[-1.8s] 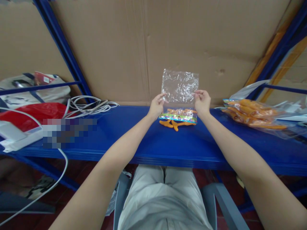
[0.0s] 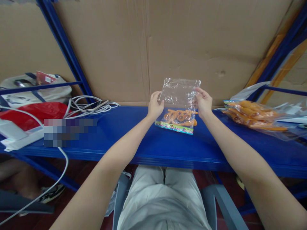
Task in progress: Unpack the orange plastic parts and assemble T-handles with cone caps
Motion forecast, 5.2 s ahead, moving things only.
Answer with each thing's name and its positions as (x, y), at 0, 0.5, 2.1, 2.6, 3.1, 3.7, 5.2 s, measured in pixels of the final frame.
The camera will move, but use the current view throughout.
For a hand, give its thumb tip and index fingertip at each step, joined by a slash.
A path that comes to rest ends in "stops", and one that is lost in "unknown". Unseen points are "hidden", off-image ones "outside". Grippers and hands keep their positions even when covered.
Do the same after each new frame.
clear plastic bag with colorful header: (178, 106) (192, 94) hidden (114, 107) stops
bunch of orange plastic parts: (179, 119) (179, 119) (178, 118) (181, 115) (181, 115) (182, 113) (182, 111)
left hand: (164, 99)/(163, 89) (184, 123)/(188, 102) unknown
right hand: (194, 91)/(192, 88) (208, 87)/(209, 81) (168, 120)/(165, 114) (176, 114)/(172, 112) (177, 113)/(174, 113) (171, 120)/(168, 120) (185, 112)/(182, 114)

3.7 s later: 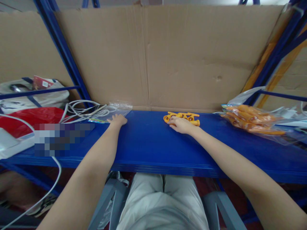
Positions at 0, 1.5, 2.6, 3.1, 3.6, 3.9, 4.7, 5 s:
clear plastic bag with colorful header: (248, 113) (248, 113) (248, 113) (244, 110) (223, 105) (201, 103) (181, 108) (177, 98)
bunch of orange plastic parts: (248, 114) (248, 114) (248, 114) (245, 111) (223, 105) (200, 104) (179, 108) (178, 99)
left hand: (124, 120)/(121, 116) (129, 117)/(131, 117) (130, 117)/(132, 118) (130, 117)/(132, 117) (130, 117)/(133, 118) (132, 115)/(135, 114) (169, 117)/(168, 112) (166, 103)/(165, 101)
right hand: (170, 125)/(167, 125) (184, 116)/(181, 118) unknown

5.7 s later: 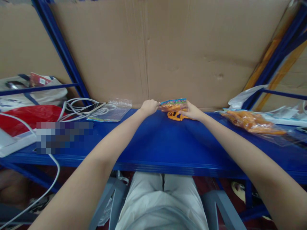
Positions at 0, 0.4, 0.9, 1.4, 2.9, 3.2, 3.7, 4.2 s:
clear plastic bag with colorful header: (173, 105) (171, 103) (171, 102) (172, 101) (174, 99) (176, 100) (179, 96) (172, 100)
bunch of orange plastic parts: (172, 107) (170, 106) (170, 106) (169, 105) (166, 108) (168, 109) (168, 115) (168, 115)
left hand: (158, 106)/(156, 107) (157, 104)/(156, 105) (163, 109)/(161, 104) (160, 101)/(162, 103) (165, 97)/(165, 100) (165, 99)/(166, 101) (159, 90)/(163, 92) (146, 83)/(155, 86)
right hand: (177, 112)/(177, 103) (176, 100)/(179, 107) (181, 94)/(183, 96) (181, 95)/(185, 98) (182, 90)/(184, 94) (184, 89)/(187, 95) (196, 84)/(191, 84) (191, 93)/(188, 93)

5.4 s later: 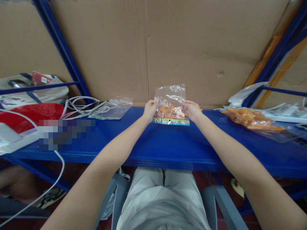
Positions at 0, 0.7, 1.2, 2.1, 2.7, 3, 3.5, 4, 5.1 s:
clear plastic bag with colorful header: (171, 105) (172, 104) (169, 100) (167, 100) (175, 96) (174, 100) (171, 102) (172, 98) (175, 105)
left hand: (157, 100)/(156, 103) (158, 99)/(155, 104) (155, 98)/(154, 102) (152, 98)/(150, 103) (165, 106)/(160, 109) (163, 108)/(159, 108) (157, 103)/(155, 106) (158, 102)/(154, 107) (165, 116)/(157, 116)
right hand: (180, 104)/(184, 102) (187, 100)/(188, 101) (182, 98)/(186, 102) (176, 99)/(179, 107) (184, 97)/(186, 105) (182, 100)/(185, 107) (179, 100)/(182, 108) (181, 98)/(183, 106) (184, 98)/(185, 104)

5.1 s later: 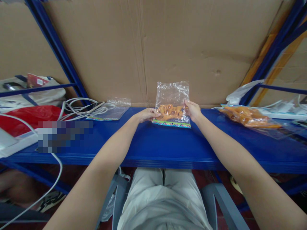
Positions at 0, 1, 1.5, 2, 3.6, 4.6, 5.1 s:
clear plastic bag with colorful header: (173, 105) (174, 106) (165, 111) (165, 116) (184, 96) hidden hidden
left hand: (163, 116)/(155, 116) (163, 116)/(158, 116) (153, 99)/(154, 105) (151, 98)/(151, 103) (169, 116)/(187, 110) unknown
right hand: (182, 97)/(183, 103) (184, 96)/(187, 103) (176, 98)/(178, 105) (176, 99)/(178, 105) (203, 89)/(200, 93) (168, 116)/(164, 112) (167, 116)/(165, 113)

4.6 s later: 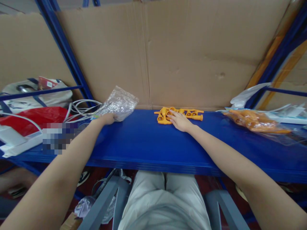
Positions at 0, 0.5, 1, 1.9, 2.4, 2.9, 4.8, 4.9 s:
clear plastic bag with colorful header: (252, 120) (252, 120) (252, 120) (252, 120) (253, 120) (243, 114) (178, 104) (176, 105)
right hand: (171, 119)/(167, 115) (170, 118)/(167, 116) (170, 118)/(168, 116) (236, 113)/(230, 107) (234, 114)/(230, 108) (227, 103)/(219, 104) (181, 106)/(186, 112) unknown

